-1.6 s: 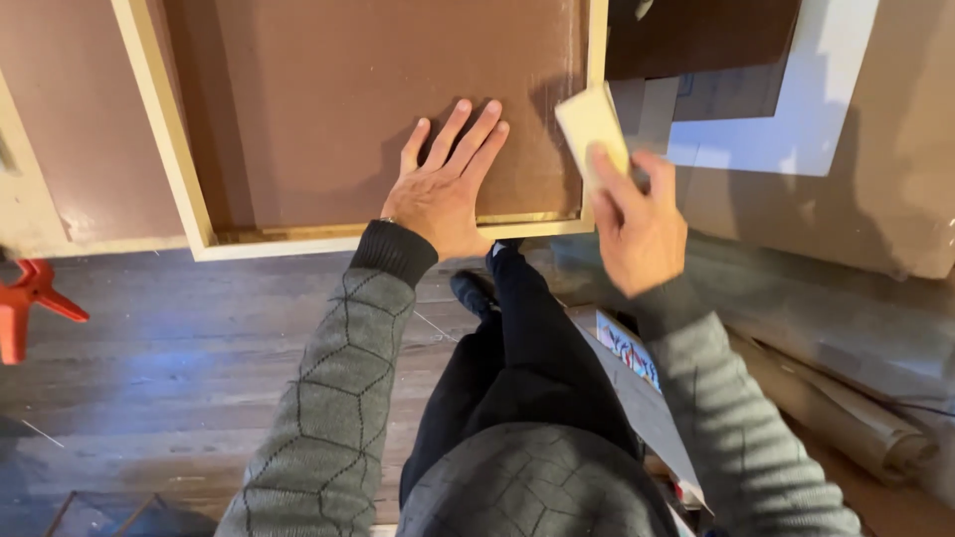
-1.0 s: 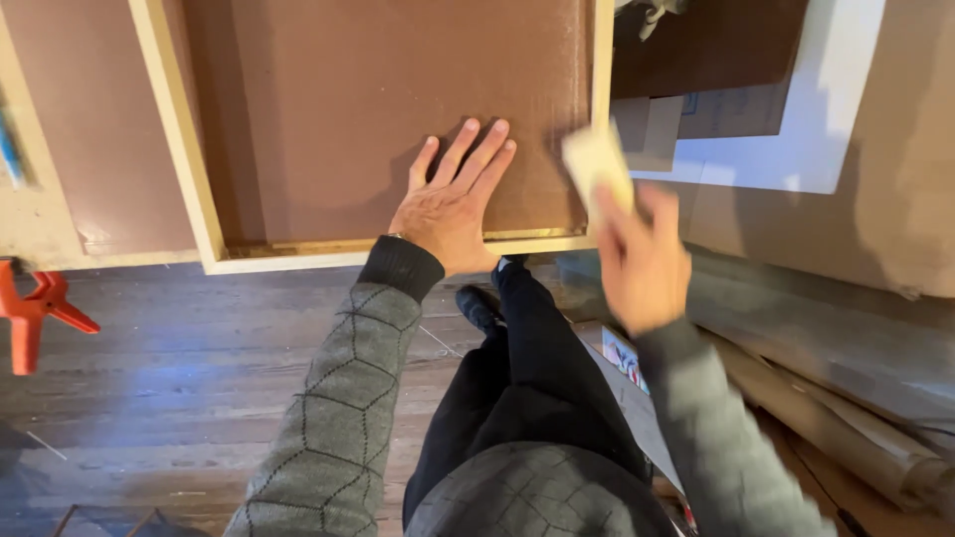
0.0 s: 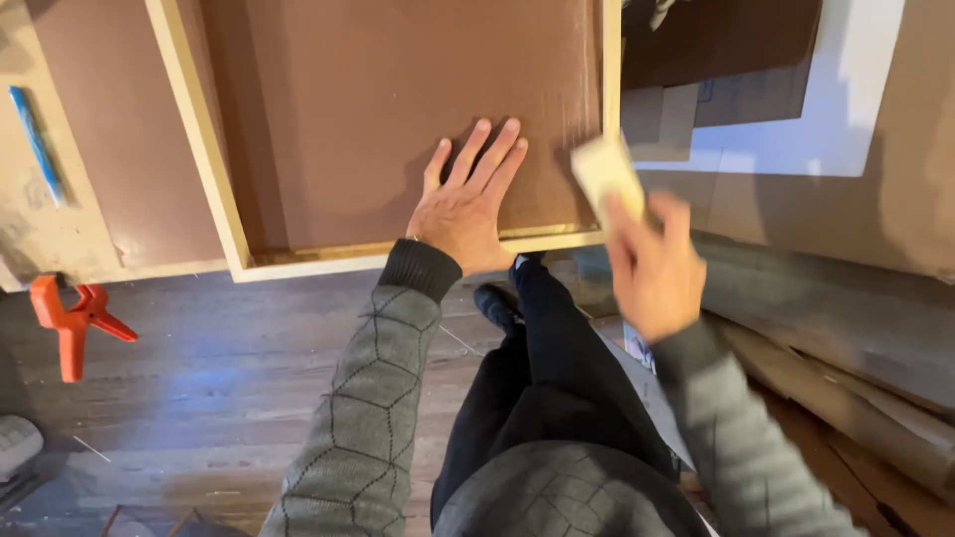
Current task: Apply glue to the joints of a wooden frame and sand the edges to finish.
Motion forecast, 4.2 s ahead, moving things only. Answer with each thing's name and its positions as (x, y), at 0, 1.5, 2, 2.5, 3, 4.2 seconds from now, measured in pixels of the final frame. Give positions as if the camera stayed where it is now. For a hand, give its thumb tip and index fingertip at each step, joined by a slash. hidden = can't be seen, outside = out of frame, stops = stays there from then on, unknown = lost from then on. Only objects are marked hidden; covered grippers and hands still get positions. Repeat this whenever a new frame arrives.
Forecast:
light wooden rectangular frame: (400, 87) (390, 104) (389, 94) (383, 50) (357, 20) (334, 42)
pale yellow sanding block: (610, 191) (616, 116) (610, 219) (605, 196) (588, 229) (580, 44)
left hand: (510, 250)/(513, 146) (505, 263)/(513, 155) (505, 254)/(513, 148) (491, 268)/(502, 170) (473, 285)/(490, 193) (465, 307)/(473, 219)
right hand: (610, 225)/(608, 186) (613, 195)/(611, 155) (607, 241)/(608, 203) (594, 206)/(595, 166) (577, 231)/(581, 190) (592, 14)/outside

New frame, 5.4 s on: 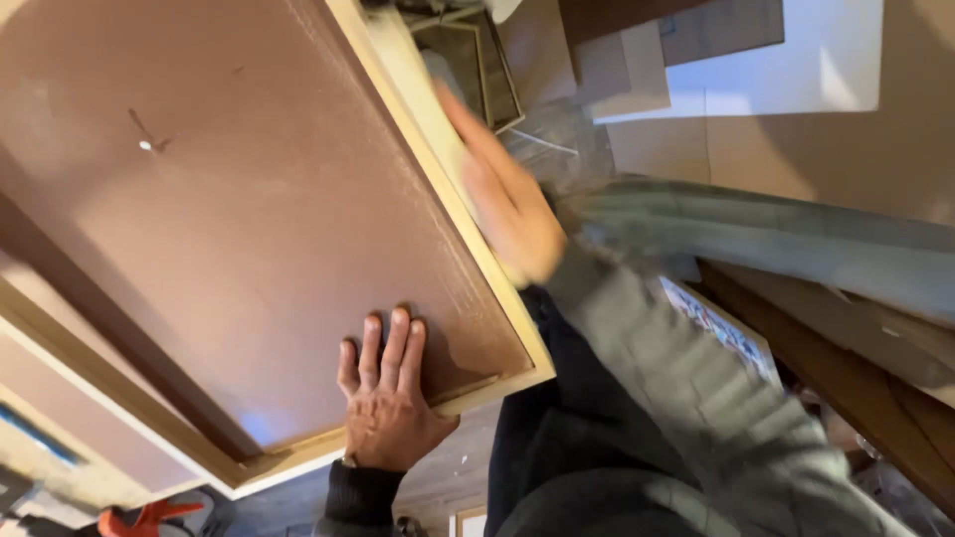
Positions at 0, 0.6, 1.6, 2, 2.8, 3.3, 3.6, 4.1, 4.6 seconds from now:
light wooden rectangular frame: (209, 216) (217, 210) (222, 215) (211, 201) (197, 201) (157, 188) (107, 178) (76, 147) (106, 174)
pale yellow sanding block: (433, 127) (508, 262) (372, 84) (357, 56) outside outside (353, 49) outside outside
left hand: (452, 424)/(420, 339) (450, 413)/(419, 327) (444, 415)/(423, 337) (433, 403)/(408, 321) (409, 400)/(379, 313) outside outside outside outside
right hand: (485, 193)/(468, 127) (521, 281)/(501, 214) (405, 141)/(396, 71) (373, 127)/(352, 62) outside outside (359, 107)/(348, 24) outside outside

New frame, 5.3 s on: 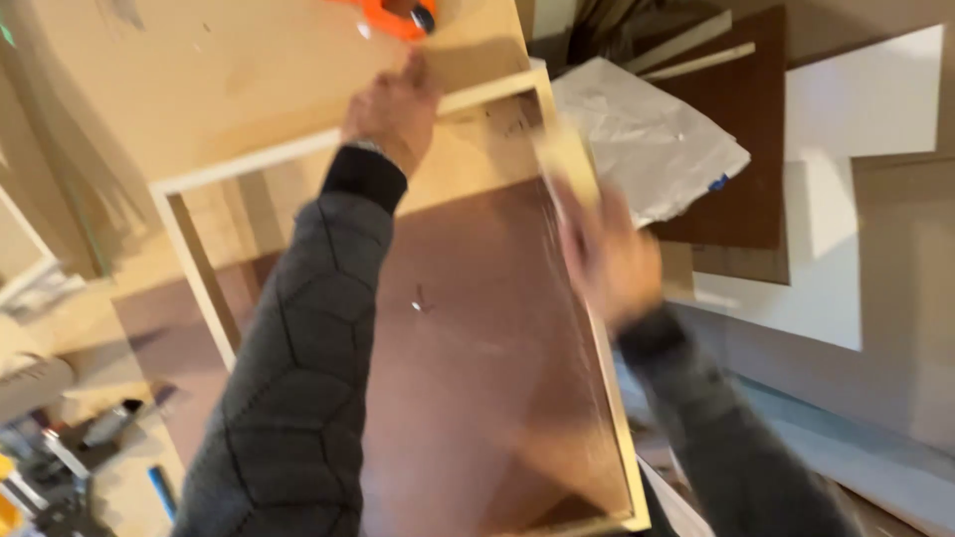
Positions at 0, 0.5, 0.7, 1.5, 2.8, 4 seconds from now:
light wooden rectangular frame: (415, 321) (422, 315) (421, 313) (427, 319) (418, 316) (385, 322)
pale yellow sanding block: (570, 179) (557, 146) (554, 138) (590, 209) (611, 329) (593, 354)
left hand: (421, 109)/(427, 69) (422, 97)/(431, 77) (430, 86)/(434, 71) (430, 101)/(434, 77) (419, 99)/(431, 61) (395, 96)/(403, 57)
right hand: (575, 225)/(570, 178) (561, 193)/(577, 98) (574, 201)/(577, 119) (587, 245)/(605, 178) (604, 334)/(617, 276) (585, 357)/(600, 304)

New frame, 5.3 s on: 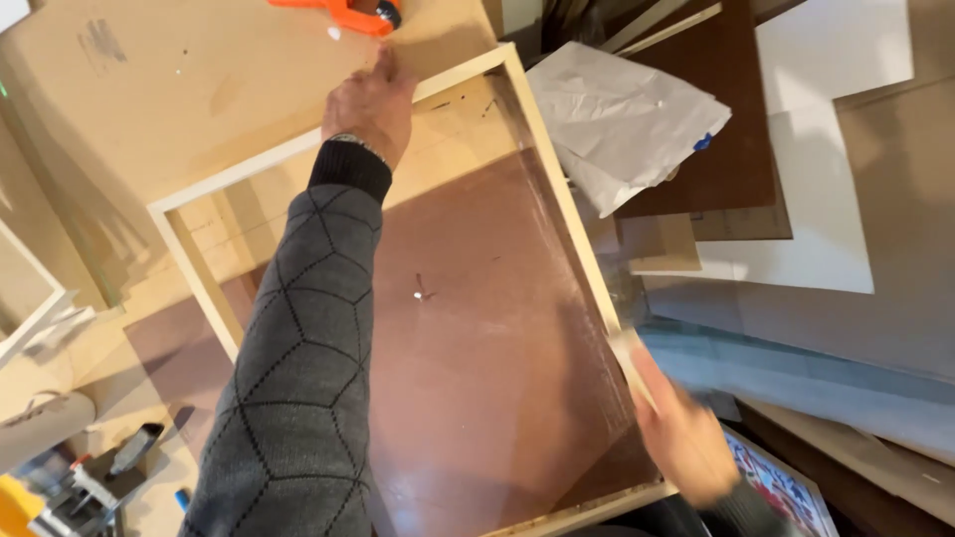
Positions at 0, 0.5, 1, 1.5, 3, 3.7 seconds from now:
light wooden rectangular frame: (415, 313) (414, 323) (409, 331) (412, 316) (404, 302) (400, 339)
pale yellow sanding block: (633, 370) (645, 421) (561, 253) (522, 161) (582, 326) (492, 104)
left hand: (394, 100)/(402, 68) (389, 105)/(395, 75) (377, 137)/(385, 120) (374, 156)/(378, 145) (361, 142)/(365, 134) (357, 165)/(365, 149)
right hand: (638, 392)/(650, 340) (633, 451)/(644, 407) (562, 260)/(565, 213) (536, 183)/(531, 138) (572, 339)/(573, 284) (480, 151)/(497, 88)

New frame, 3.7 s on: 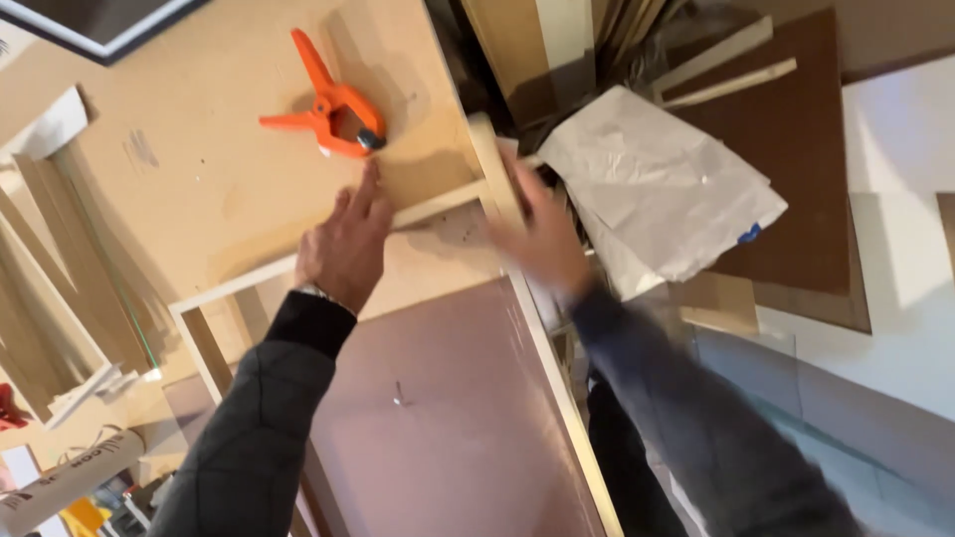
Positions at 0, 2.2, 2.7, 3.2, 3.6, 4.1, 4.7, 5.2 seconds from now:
light wooden rectangular frame: (400, 410) hidden hidden (512, 392) (471, 476) (456, 440) (494, 442) (492, 441)
pale yellow sanding block: (497, 179) (620, 415) outside outside (757, 447) (727, 388) outside outside
right hand: (480, 234)/(507, 157) (624, 457)/(639, 401) outside outside (726, 468)/(757, 408) (690, 411)/(729, 354) (782, 514)/(768, 448) (791, 530)/(781, 463)

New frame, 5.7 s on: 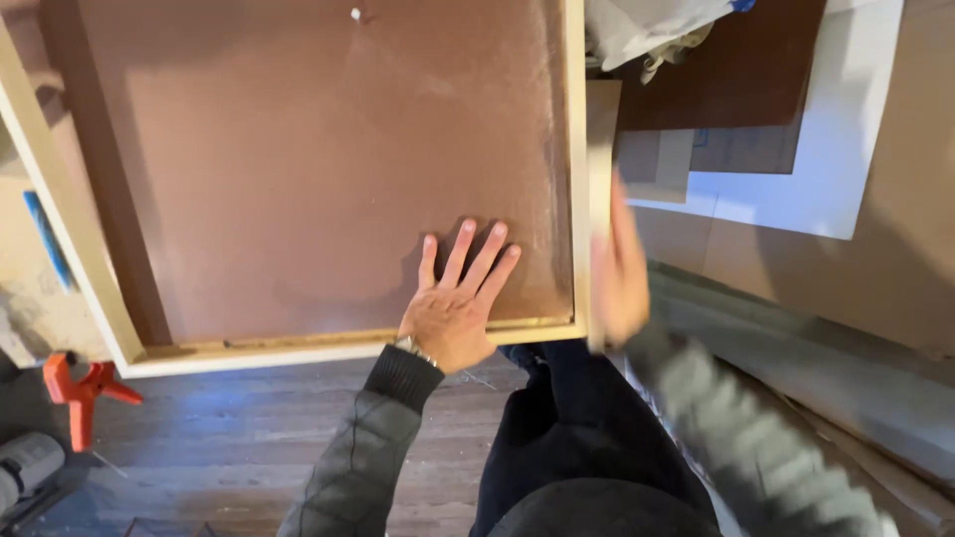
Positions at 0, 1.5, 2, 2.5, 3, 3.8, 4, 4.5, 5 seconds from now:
light wooden rectangular frame: (316, 157) (303, 181) (309, 177) (300, 181) (300, 182) (297, 196) (302, 191) (299, 189) (304, 177)
pale yellow sanding block: (600, 201) (554, 98) (567, 75) (567, 124) (550, 201) (552, 187) (556, 259) (556, 292) (561, 323)
left hand: (488, 328)/(513, 249) (484, 328)/(506, 236) (476, 326)/(502, 240) (468, 329)/(495, 248) (463, 328)/(492, 243) (461, 331)/(490, 244) (458, 333)/(488, 246) (456, 335)/(483, 249) (456, 345)/(484, 259)
right hand: (599, 232)/(609, 180) (553, 161)/(548, 107) (556, 115)/(556, 65) (554, 178)/(552, 123) (549, 235)/(539, 188) (552, 233)/(557, 205) (549, 276)/(542, 232) (549, 286)/(544, 241) (551, 321)/(547, 277)

